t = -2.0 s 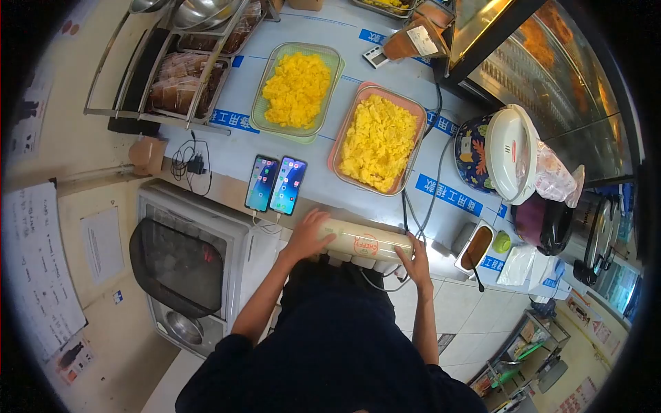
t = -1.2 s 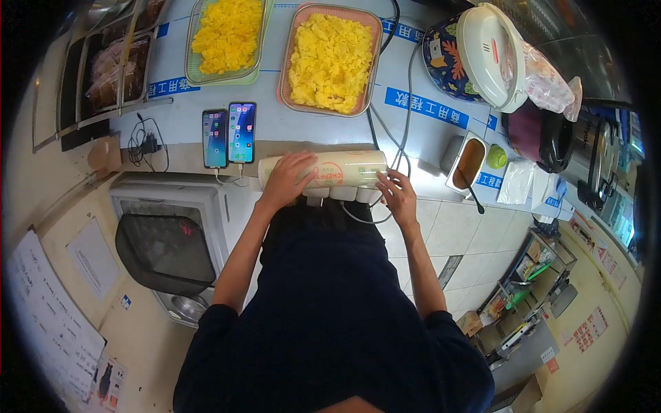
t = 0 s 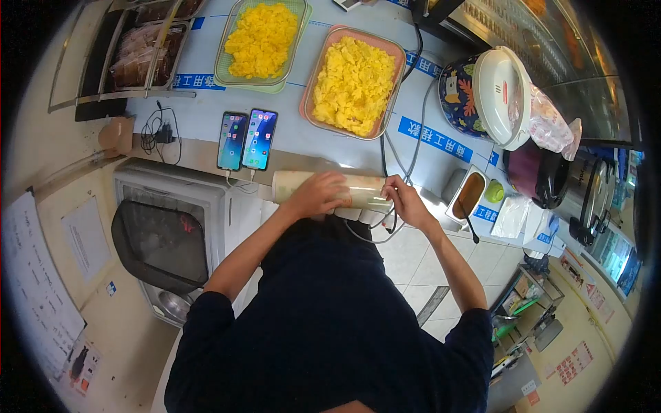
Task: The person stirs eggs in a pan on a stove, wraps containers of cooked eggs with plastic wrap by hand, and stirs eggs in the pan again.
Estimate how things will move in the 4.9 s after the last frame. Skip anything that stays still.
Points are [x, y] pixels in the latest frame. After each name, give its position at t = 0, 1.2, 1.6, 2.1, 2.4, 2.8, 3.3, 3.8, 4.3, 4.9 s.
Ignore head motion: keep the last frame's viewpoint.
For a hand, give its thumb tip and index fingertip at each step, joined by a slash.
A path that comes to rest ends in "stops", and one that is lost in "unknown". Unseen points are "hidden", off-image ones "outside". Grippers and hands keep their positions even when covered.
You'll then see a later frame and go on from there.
roll of plastic wrap: [333, 191] [325, 192] [329, 195] [340, 193] [344, 176] [334, 131] [332, 116] [328, 137] [333, 134] [332, 161]
left hand: [342, 201]/[347, 190] [314, 196]/[310, 194] [306, 197]/[298, 198] [305, 204]/[296, 201] [305, 163]/[303, 158] [333, 31]/[331, 26] [347, 2]/[348, 4] [336, 26]/[339, 25] [309, 77]/[302, 69] [304, 133]/[291, 120]
right hand: [389, 191]/[388, 187] [373, 192]/[371, 190] [383, 197]/[379, 196] [397, 196]/[394, 193] [435, 165]/[429, 159] [407, 44]/[411, 30] [415, 31]/[408, 34] [410, 57]/[413, 53] [370, 147]/[380, 127] [367, 146]/[374, 143]

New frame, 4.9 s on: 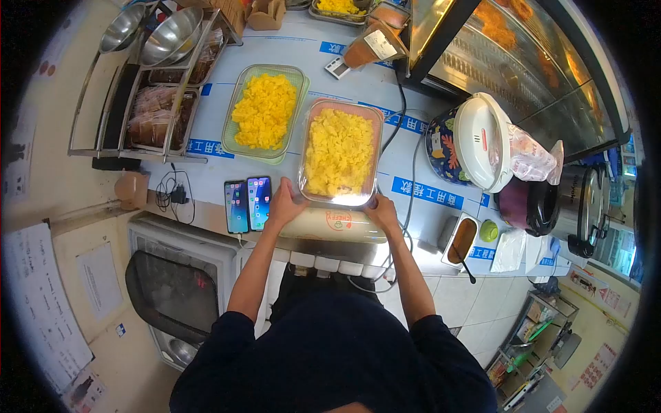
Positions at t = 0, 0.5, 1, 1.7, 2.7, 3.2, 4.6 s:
roll of plastic wrap: [333, 225] [333, 229] [331, 230] [333, 232] [321, 247] [322, 261] [418, 234]
clear egg container with pink lid: [340, 153] [341, 152] [343, 153] [345, 155] [338, 150] [335, 151] [357, 109]
left hand: [306, 201]/[294, 189] [354, 213]/[360, 207] [361, 215]/[375, 200] [362, 220]/[379, 197] [360, 206]/[377, 185] [307, 192]/[298, 165] [272, 154]/[264, 163]
right hand: [363, 209]/[369, 204] [364, 208]/[379, 206] [377, 206]/[376, 209] [370, 228]/[382, 213] [332, 283]/[327, 263] [344, 292]/[332, 268] [378, 247]/[392, 232]

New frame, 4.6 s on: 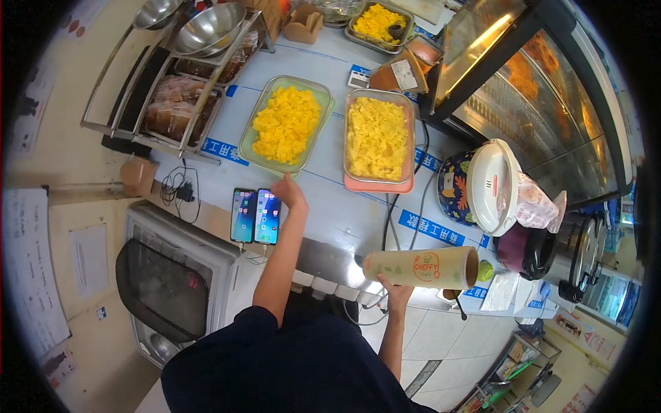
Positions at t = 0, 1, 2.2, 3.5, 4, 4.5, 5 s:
roll of plastic wrap: [420, 268] [436, 310] [344, 310] [342, 311] [345, 305] [346, 302] [341, 305]
clear egg container with green lid: [286, 125] [303, 221] [363, 252] [360, 229] [365, 228] [381, 213] [381, 213]
left hand: [288, 169]/[278, 176] [302, 262]/[298, 257] [315, 307]/[312, 291] [331, 263]/[328, 261] [336, 265]/[327, 258] [334, 286]/[323, 270] [351, 316]/[350, 308]
right hand: [381, 276]/[395, 264] [394, 318]/[408, 305] [376, 314]/[379, 297] [382, 314]/[381, 313] [381, 311]/[380, 310] [384, 306]/[384, 306] [382, 302]/[382, 299]

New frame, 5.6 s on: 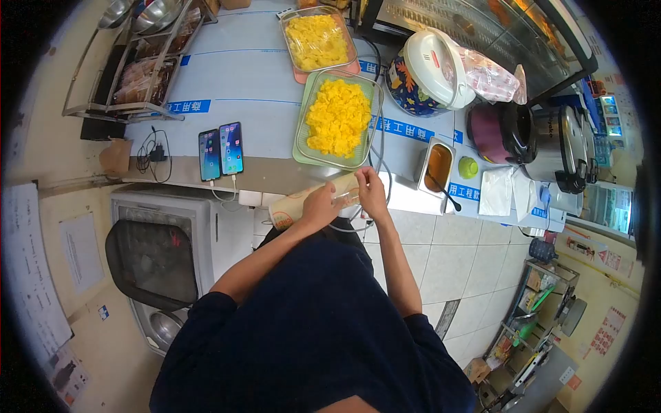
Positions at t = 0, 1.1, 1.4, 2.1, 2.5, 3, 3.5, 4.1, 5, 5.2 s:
roll of plastic wrap: [318, 200] [317, 196] [312, 191] [287, 198] [283, 204] [294, 195] [304, 191] [308, 180] stops
left hand: [336, 195]/[334, 193] [314, 200]/[306, 207] [306, 204]/[299, 210] [285, 213]/[288, 218] [271, 216]/[270, 213] [264, 206]/[262, 207] [261, 214]/[259, 210] [241, 188]/[241, 185] [292, 201]/[291, 194] [286, 200]/[283, 193]
right hand: [360, 172]/[359, 173] [359, 196]/[359, 196] [344, 193]/[345, 189] [327, 201]/[324, 197] [328, 194]/[325, 192] [341, 187]/[338, 185] [353, 186]/[351, 183] [353, 179]/[354, 175] [354, 173]/[353, 172] [356, 174]/[355, 173]

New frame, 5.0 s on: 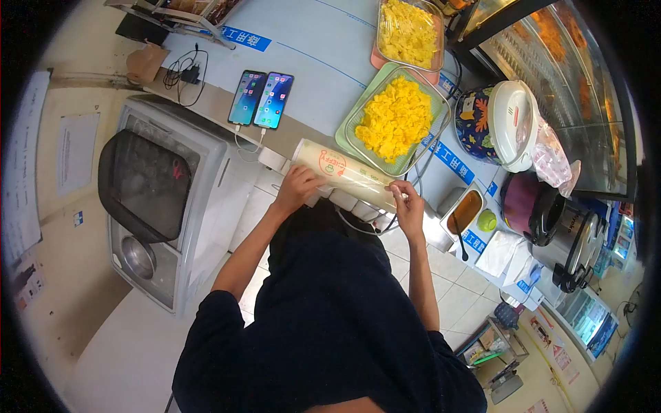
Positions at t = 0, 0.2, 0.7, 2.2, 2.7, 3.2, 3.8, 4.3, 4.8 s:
roll of plastic wrap: [346, 176] [347, 175] [350, 176] [372, 157] [372, 161] [353, 180] [346, 187] [345, 189] [341, 191]
clear egg container with green lid: [395, 119] [395, 119] [395, 119] [395, 119] [393, 121] [383, 128] stops
left hand: [320, 186]/[321, 179] [315, 184]/[315, 176] [305, 178]/[308, 166] [422, 41]/[419, 39] [387, 68]/[394, 63] [336, 151]/[335, 133] [376, 173]/[383, 161] [390, 187]/[402, 184] [387, 185]/[405, 190]
right hand: [395, 188]/[393, 186] [396, 190]/[395, 188] [396, 195]/[395, 193] [458, 105]/[461, 106] [451, 112]/[443, 117] [392, 187]/[394, 184] [391, 187]/[395, 191] [397, 199]/[395, 193] [401, 206]/[401, 199]

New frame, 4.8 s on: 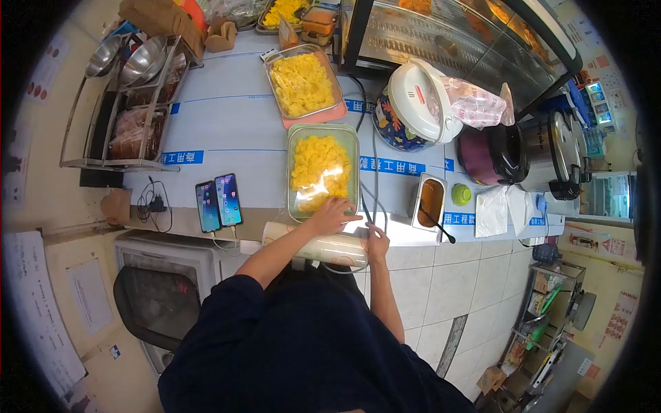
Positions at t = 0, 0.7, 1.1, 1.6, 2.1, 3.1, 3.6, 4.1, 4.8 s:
roll of plastic wrap: [316, 246] [314, 246] [313, 248] [314, 239] [312, 239] [326, 265] [415, 173] [410, 160] [403, 148]
clear egg container with green lid: [322, 172] [324, 173] [323, 174] [317, 166] [316, 166] [310, 158] [317, 168] [319, 170] [234, 112]
left hand: [345, 223]/[362, 218] [344, 227]/[361, 219] [345, 224]/[362, 217] [324, 221]/[337, 190] [314, 220]/[334, 190] [312, 208]/[301, 178] [291, 173]/[291, 177] [295, 185]/[292, 177] [208, 120]/[213, 117]
right hand: [371, 231]/[368, 225] [331, 260]/[347, 234] [334, 263]/[333, 237] [337, 260]/[334, 233] [343, 260]/[328, 245] [367, 312]/[345, 294] [380, 178]/[396, 172] [381, 174]/[402, 167] [343, 151]/[349, 152]

